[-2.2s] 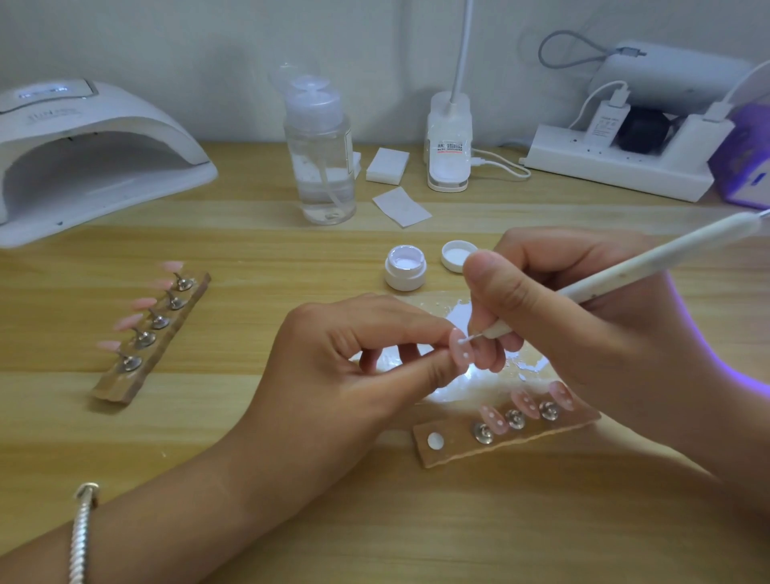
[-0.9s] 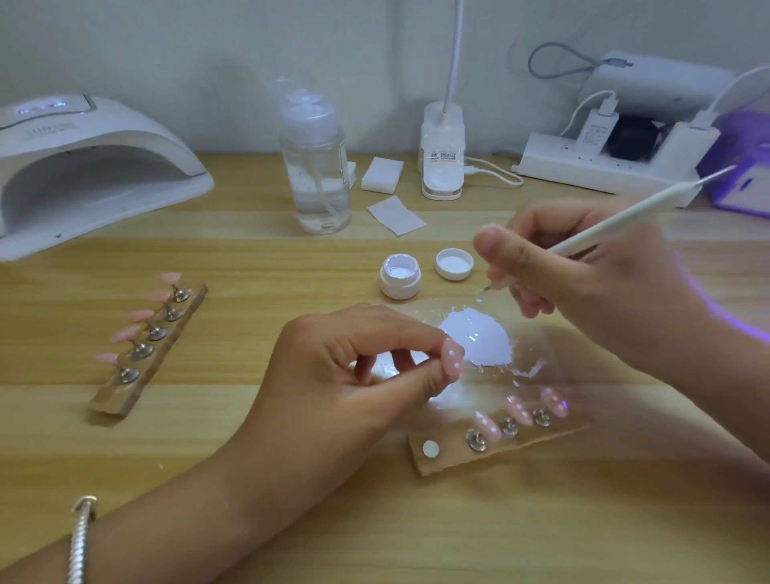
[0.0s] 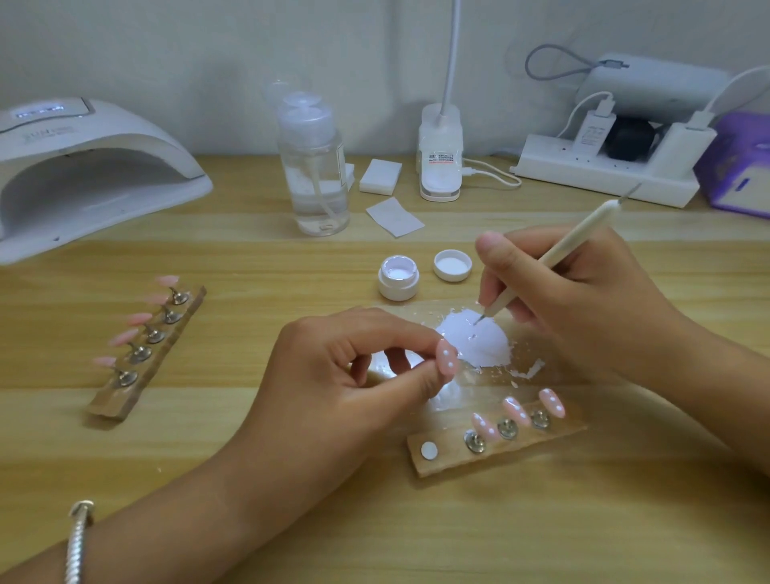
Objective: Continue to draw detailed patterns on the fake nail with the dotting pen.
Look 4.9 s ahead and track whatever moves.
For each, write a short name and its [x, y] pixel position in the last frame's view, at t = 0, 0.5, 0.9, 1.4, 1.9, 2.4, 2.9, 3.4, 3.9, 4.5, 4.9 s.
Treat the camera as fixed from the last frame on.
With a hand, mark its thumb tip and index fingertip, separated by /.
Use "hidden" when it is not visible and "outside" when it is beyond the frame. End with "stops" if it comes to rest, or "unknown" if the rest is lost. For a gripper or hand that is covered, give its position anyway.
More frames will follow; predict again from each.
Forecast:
white dotting pen: [556, 255] [621, 262] [604, 270] [603, 272] [598, 274] [598, 275] [601, 269] [647, 218] [629, 199] [615, 269] [644, 228]
pink dotted fake nail on metal stand: [446, 358] [453, 362] [455, 364] [454, 364] [454, 364] [454, 365] [453, 362] [443, 351] [426, 329] [411, 315] [412, 314]
crumpled white wipe: [628, 275] [628, 275] [628, 275] [628, 275] [628, 275] [628, 275] [628, 275] [628, 275] [628, 275] [594, 288] [609, 297]
left hand: [455, 369]/[460, 375] [463, 373]/[466, 379] [465, 375]/[472, 370] [465, 376]/[472, 366] [465, 372]/[472, 366] [465, 376]/[472, 369] [463, 373]/[471, 368] [453, 363]/[453, 368] [450, 348]/[432, 349] [443, 342]/[419, 336] [441, 342]/[421, 335]
right hand: [483, 231]/[485, 303] [472, 248]/[492, 316] [462, 259]/[481, 324] [462, 262]/[477, 327] [451, 268]/[468, 328] [455, 270]/[468, 329] [468, 257]/[482, 323] [512, 186]/[531, 266] [560, 155]/[528, 195] [570, 319]/[586, 282] [604, 259]/[599, 252]

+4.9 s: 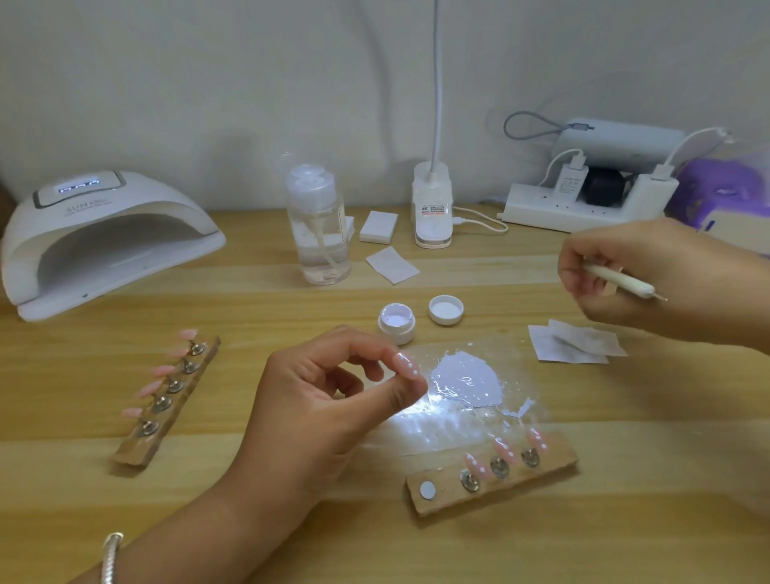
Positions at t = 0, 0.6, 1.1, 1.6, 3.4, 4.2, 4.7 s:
white dotting pen: [611, 276] [602, 261] [602, 283] hidden hidden [527, 330] [540, 318]
pink dotted fake nail on metal stand: [405, 365] [411, 371] [417, 379] hidden hidden [415, 379] [417, 384]
crumpled white wipe: [587, 338] [538, 283] [576, 301] hidden hidden hidden hidden
left hand: [431, 390]/[414, 382] [434, 392]/[417, 388] [439, 396]/[425, 394] unknown
right hand: [581, 303]/[574, 298] [542, 274]/[541, 265] [586, 299]/[571, 302] unknown

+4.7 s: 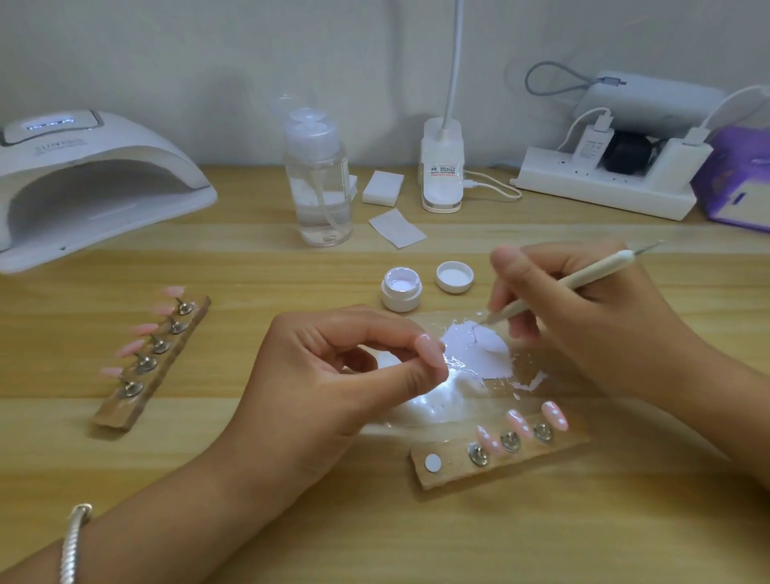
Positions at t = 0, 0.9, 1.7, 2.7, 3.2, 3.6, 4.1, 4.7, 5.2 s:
white dotting pen: [568, 283] [604, 297] [603, 295] [623, 262] [607, 233] [548, 277] [645, 261] [611, 309] [606, 310]
pink dotted fake nail on metal stand: [430, 350] [453, 366] [454, 367] [454, 365] stops
left hand: [459, 367]/[444, 361] [464, 374]/[464, 374] [468, 372]/[467, 371] [467, 377]/[463, 385] [461, 374]/[460, 376] [458, 371]/[455, 372] [459, 375]/[456, 377] [465, 368]/[466, 370] [463, 366]/[469, 365]
right hand: [500, 244]/[496, 311] [448, 272]/[483, 330] [451, 276]/[477, 329] [493, 225]/[535, 294] [471, 257]/[510, 287] [469, 274]/[490, 326] [526, 201]/[533, 272] [459, 276]/[480, 342] [459, 277]/[475, 340]

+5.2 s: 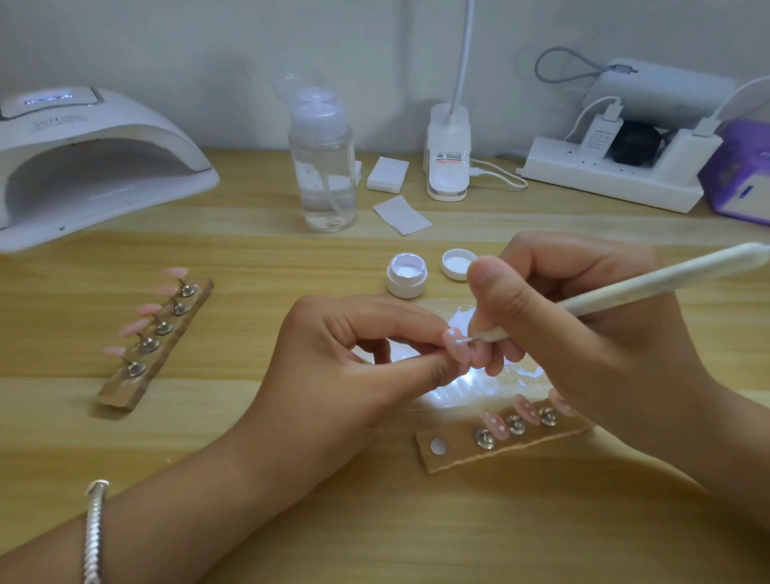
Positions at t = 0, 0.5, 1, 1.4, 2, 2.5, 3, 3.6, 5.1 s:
white dotting pen: [620, 293] [620, 294] [628, 284] [640, 217] [566, 263] [648, 255] [619, 279] [611, 279] [676, 229]
right hand: [470, 259]/[485, 323] [472, 263]/[486, 326] [488, 257]/[497, 321] [507, 205]/[538, 269] [486, 243]/[500, 308] [509, 227]/[519, 290] [475, 254]/[500, 327] [472, 262]/[492, 325] [539, 190]/[562, 272]

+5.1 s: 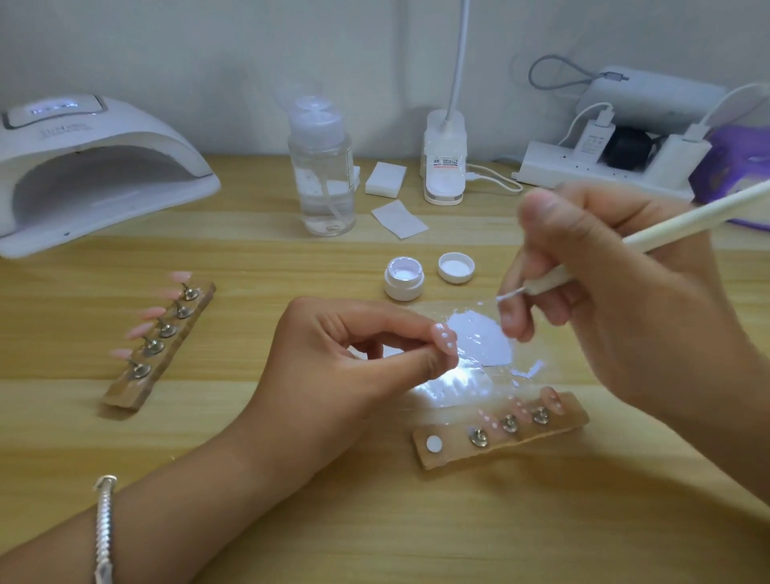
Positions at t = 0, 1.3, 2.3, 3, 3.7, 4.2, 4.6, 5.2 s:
white dotting pen: [650, 238] [759, 433] [668, 443] [664, 447] stops
pink dotted fake nail on metal stand: [444, 338] [465, 443] [455, 427] [450, 450] stops
pink dotted fake nail on metal stand: [490, 423] [490, 423] [490, 423] [481, 425] [477, 424] [475, 429] [479, 429] [475, 435]
left hand: [458, 354]/[457, 345] [489, 459]/[473, 426] [461, 430]/[449, 425] [491, 446]/[474, 436] [487, 447]/[470, 437] [494, 450]/[480, 438] [497, 450]/[487, 431] [486, 449]/[481, 446]
right hand: [525, 201]/[547, 278] [638, 375]/[631, 377] [580, 435]/[574, 399] [577, 442]/[567, 402] stops

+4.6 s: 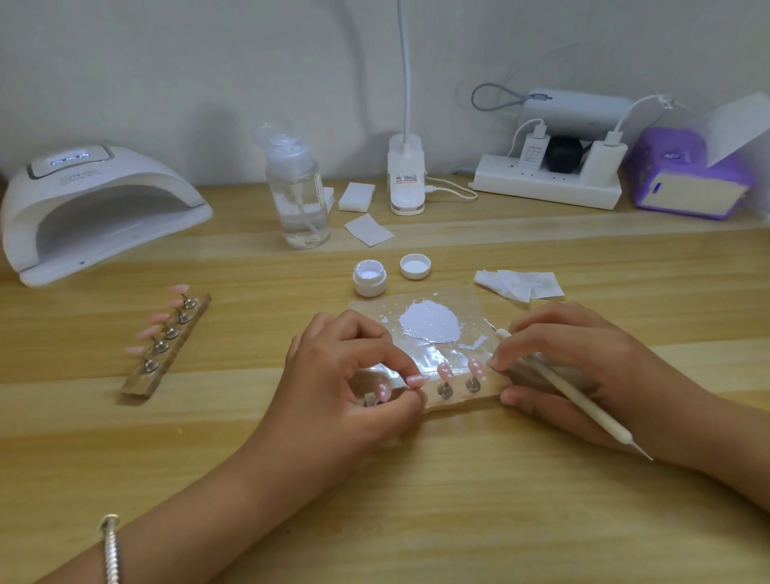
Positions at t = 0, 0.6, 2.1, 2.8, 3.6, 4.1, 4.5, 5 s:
left hand: [433, 397]/[427, 385] [426, 398]/[423, 398] [425, 397]/[419, 398] [427, 402]/[422, 397] [394, 406]/[392, 403] [385, 405]/[388, 401] stops

